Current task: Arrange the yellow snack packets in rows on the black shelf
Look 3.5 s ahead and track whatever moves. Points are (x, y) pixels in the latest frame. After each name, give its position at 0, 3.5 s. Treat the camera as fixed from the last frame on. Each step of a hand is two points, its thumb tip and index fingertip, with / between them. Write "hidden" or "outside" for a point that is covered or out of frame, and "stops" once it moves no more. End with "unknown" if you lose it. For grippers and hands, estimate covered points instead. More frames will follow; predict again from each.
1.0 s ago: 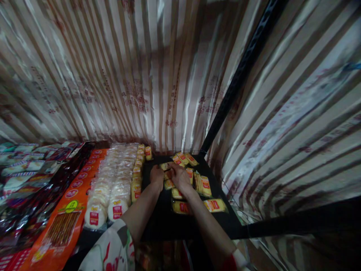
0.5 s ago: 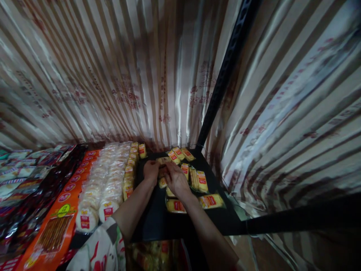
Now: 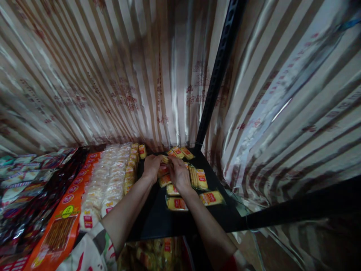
yellow snack packet with red label: (171, 154) (144, 158)
left hand: (163, 158)/(163, 159) (145, 169)/(145, 163)
right hand: (170, 166)/(167, 158) (147, 157)/(149, 155)

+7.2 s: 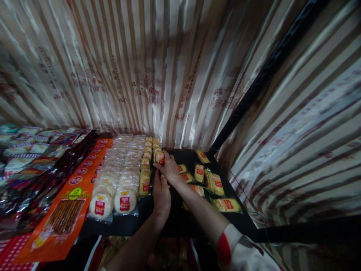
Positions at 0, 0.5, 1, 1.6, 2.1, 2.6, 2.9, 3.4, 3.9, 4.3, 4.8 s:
right hand: (156, 164)/(163, 151) (155, 164)/(163, 151) (156, 159)/(158, 149) (156, 157)/(157, 149) (155, 152)/(159, 146) (157, 138)/(154, 139) (157, 140)/(154, 140) (167, 143)/(163, 145) (162, 145)/(159, 145) (163, 148)/(161, 146) (183, 169)/(175, 165)

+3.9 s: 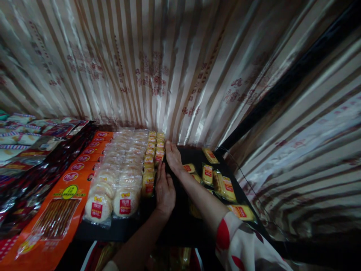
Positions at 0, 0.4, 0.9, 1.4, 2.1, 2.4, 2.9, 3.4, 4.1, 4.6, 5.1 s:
yellow snack packet with red label: (188, 169) (188, 169) (184, 171) (187, 158) (161, 166) (159, 165) (159, 163) (158, 163) (159, 166) (159, 166) hidden
yellow snack packet with red label: (196, 178) (196, 178) (196, 178) (196, 178) (196, 178) (196, 178) (196, 178) (196, 178) (191, 185) (184, 172) (161, 170)
left hand: (167, 175)/(164, 163) (167, 175)/(166, 165) (170, 181)/(173, 172) (179, 182)/(177, 165) (170, 186)/(167, 172) (168, 184)/(164, 170) (167, 182)/(165, 170) (166, 181)/(166, 172) (173, 194)/(173, 180) (175, 199)/(177, 183) (165, 203)/(169, 186)
right hand: (168, 142)/(164, 142) (169, 145)/(166, 142) (191, 170)/(182, 165) (185, 161)/(184, 157) (162, 167)/(163, 166) (161, 166)/(163, 165) (163, 162)/(164, 158) (164, 162)/(162, 159) (191, 185)/(186, 176) (182, 172)/(181, 171) (162, 173)/(163, 170)

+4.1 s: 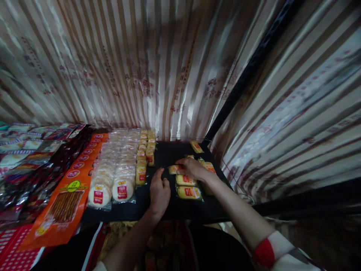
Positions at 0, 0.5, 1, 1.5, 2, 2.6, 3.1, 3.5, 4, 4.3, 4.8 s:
yellow snack packet with red label: (177, 169) (169, 159) (152, 160) (150, 160) (151, 161) (150, 164) stops
yellow snack packet with red label: (186, 180) (186, 180) (186, 180) (186, 180) (186, 180) (186, 180) (186, 182) (189, 185) (190, 186) (187, 186) (164, 178)
left hand: (163, 179)/(163, 169) (164, 182)/(165, 170) (156, 186)/(159, 173) (156, 185)/(158, 171) (156, 186)/(158, 171) (155, 187)/(158, 172) (162, 190)/(168, 181) (170, 190)/(174, 181) (178, 186)/(175, 172) (181, 187)/(179, 174) (159, 185)/(158, 179)
right hand: (178, 171)/(175, 164) (169, 160)/(169, 159) (153, 163)/(154, 161) (152, 164)/(154, 159) (154, 165)/(154, 161) (158, 166)/(158, 159) (187, 181)/(181, 175) (191, 182)/(185, 179) (193, 184)/(187, 182) (189, 182)/(183, 182) (164, 179)/(163, 161)

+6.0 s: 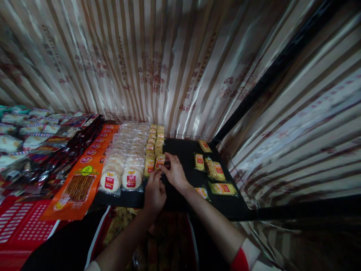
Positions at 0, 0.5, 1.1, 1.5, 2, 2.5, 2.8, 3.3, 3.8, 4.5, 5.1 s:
yellow snack packet with red label: (201, 193) (201, 193) (201, 193) (197, 196) (191, 201) (162, 185) (153, 180) (149, 178) stops
left hand: (159, 183)/(164, 173) (159, 183)/(162, 170) (159, 185)/(164, 173) (164, 191)/(170, 184) (184, 205)/(183, 190) (160, 195)/(157, 186) (151, 199)/(149, 183) (149, 200)/(152, 185) (147, 199)/(147, 182) (148, 197)/(150, 182) (148, 196)/(151, 182)
right hand: (161, 165)/(163, 154) (161, 164)/(161, 154) (168, 168)/(166, 161) (198, 198)/(195, 185) (202, 198)/(190, 189) (166, 183)/(168, 170) (156, 178)/(158, 167) (153, 176)/(153, 168) (151, 174)/(150, 166) (153, 178)/(152, 176) (156, 180)/(156, 177)

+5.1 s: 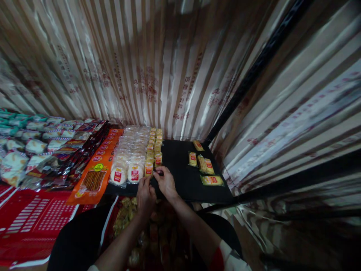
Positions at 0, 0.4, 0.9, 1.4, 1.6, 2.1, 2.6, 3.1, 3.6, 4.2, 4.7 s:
yellow snack packet with red label: (192, 159) (193, 158) (181, 169) (174, 178) (171, 175) (160, 166) (159, 166) stops
left hand: (149, 186)/(152, 176) (162, 189)/(166, 181) (170, 192)/(174, 183) (171, 193)/(174, 182) (167, 190)/(169, 179) (160, 187)/(161, 174) (158, 187)/(161, 175) (159, 185)/(162, 174) stops
right hand: (156, 173)/(156, 171) (187, 166)/(185, 161) (183, 175)/(181, 172) (178, 184)/(178, 181) (174, 182)/(175, 178) (163, 174)/(163, 167) (162, 171)/(161, 164) (162, 168)/(161, 159) (162, 168)/(161, 161) (162, 166)/(163, 157) (161, 161)/(160, 152)

